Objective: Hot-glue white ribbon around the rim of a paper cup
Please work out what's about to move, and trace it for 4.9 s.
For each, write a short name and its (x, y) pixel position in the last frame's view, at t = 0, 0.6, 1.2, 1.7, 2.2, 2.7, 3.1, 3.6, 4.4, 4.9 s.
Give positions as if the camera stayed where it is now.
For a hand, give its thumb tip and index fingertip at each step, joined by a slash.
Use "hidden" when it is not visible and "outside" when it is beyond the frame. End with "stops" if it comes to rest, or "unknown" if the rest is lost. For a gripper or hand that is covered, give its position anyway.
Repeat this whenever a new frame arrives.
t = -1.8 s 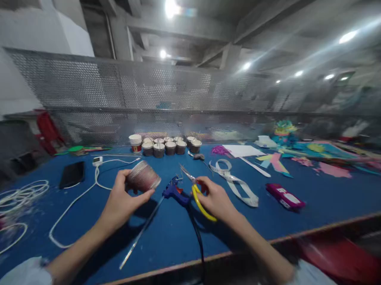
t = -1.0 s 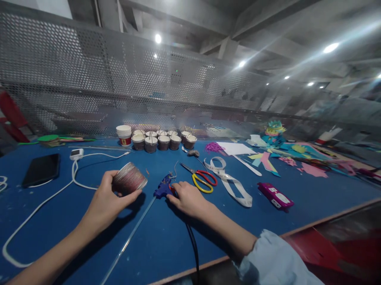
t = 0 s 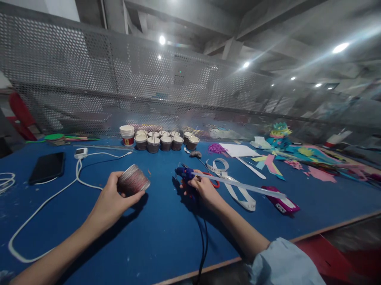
blue hot glue gun: (186, 175) (171, 179) (179, 187) (181, 195) (180, 197) (179, 199) (181, 206) (182, 196) stops
right hand: (187, 181)/(187, 176) (170, 191)/(165, 187) (173, 194)/(177, 205) (172, 200)/(175, 203) (171, 203)/(178, 209) (171, 205)/(178, 210) (173, 212)/(175, 217) (173, 202)/(179, 208) (173, 203)/(175, 208) (174, 202)/(179, 209)

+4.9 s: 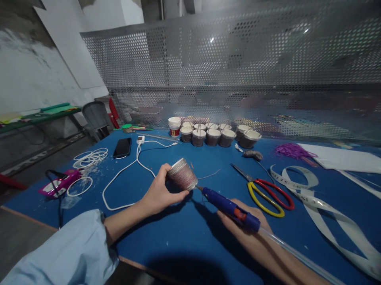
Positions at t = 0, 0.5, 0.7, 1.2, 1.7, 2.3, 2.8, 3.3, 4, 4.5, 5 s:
twine-wrapped paper cup: (183, 176) (183, 176) (183, 175) (183, 176) (182, 177) (192, 190) (192, 192) (194, 194) (181, 175) stops
blue hot glue gun: (232, 209) (234, 207) (233, 208) (234, 206) (234, 213) (234, 203) (229, 201) (231, 195) (232, 205) (227, 206) (227, 206)
left hand: (186, 191)/(175, 174) (186, 190)/(177, 173) (187, 190)/(177, 174) (187, 192)/(177, 175) (190, 190)/(177, 176) (203, 205)/(189, 189) (204, 207)/(189, 191) (204, 210)/(188, 191) (189, 187)/(176, 175) stops
right hand: (219, 210)/(225, 220) (221, 208)/(228, 219) (220, 210)/(227, 220) (221, 208)/(228, 218) (220, 212)/(223, 223) (212, 205)/(216, 197) (212, 203)/(216, 201) (214, 198)/(217, 196) (218, 207)/(225, 215) (215, 207)/(223, 218) (215, 208)/(226, 220)

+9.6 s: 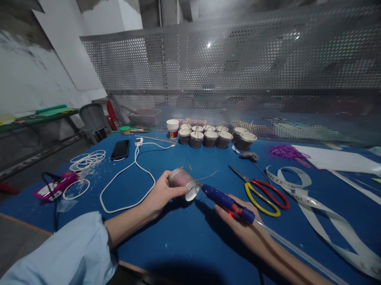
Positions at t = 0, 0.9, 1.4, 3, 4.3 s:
twine-wrapped paper cup: (183, 184) (180, 177) (180, 177) (173, 192) (174, 199)
blue hot glue gun: (229, 203) (229, 204) (230, 205) hidden (229, 187)
left hand: (189, 188)/(178, 179) (188, 191)/(175, 178) (188, 190)/(175, 178) (170, 190)/(170, 192) (168, 207)/(174, 209)

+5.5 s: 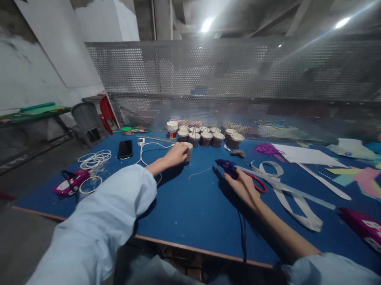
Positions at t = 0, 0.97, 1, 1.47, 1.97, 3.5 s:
twine-wrapped paper cup: (186, 151) (189, 156) (189, 156) (192, 160) stops
scissors with red and yellow handles: (256, 182) (240, 177) (240, 178) (245, 183) (253, 191) (249, 190)
blue hot glue gun: (228, 168) (227, 177) stops
small twine-wrapped cup basket: (206, 139) (206, 139) (206, 139) (206, 139) (206, 139) (214, 149)
left hand: (186, 155)/(188, 154) (186, 161)/(190, 155) (187, 161)/(190, 156) (190, 165)/(187, 163) (189, 168)/(191, 155) (178, 146)/(181, 147)
right hand: (226, 175)/(227, 174) (239, 181)/(236, 176) (239, 181)/(237, 177) (250, 184)/(248, 185) (252, 176)/(258, 176) (220, 151)/(216, 152)

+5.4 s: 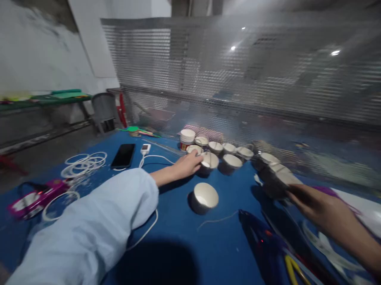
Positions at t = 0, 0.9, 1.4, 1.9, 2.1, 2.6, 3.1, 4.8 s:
white ribbon: (324, 247) (324, 247) (324, 247) outside outside outside hidden (147, 219)
small twine-wrapped cup basket: (279, 182) (277, 173) (289, 171) (285, 178) stops
left hand: (199, 166)/(202, 165) (204, 162)/(209, 158) (202, 161)/(207, 155) (198, 169)/(199, 164) (198, 186)/(198, 179) outside unknown
right hand: (289, 195)/(286, 192) (277, 169)/(277, 165) (279, 179)/(281, 173) (311, 218)/(313, 216) (316, 228)/(317, 223) unknown

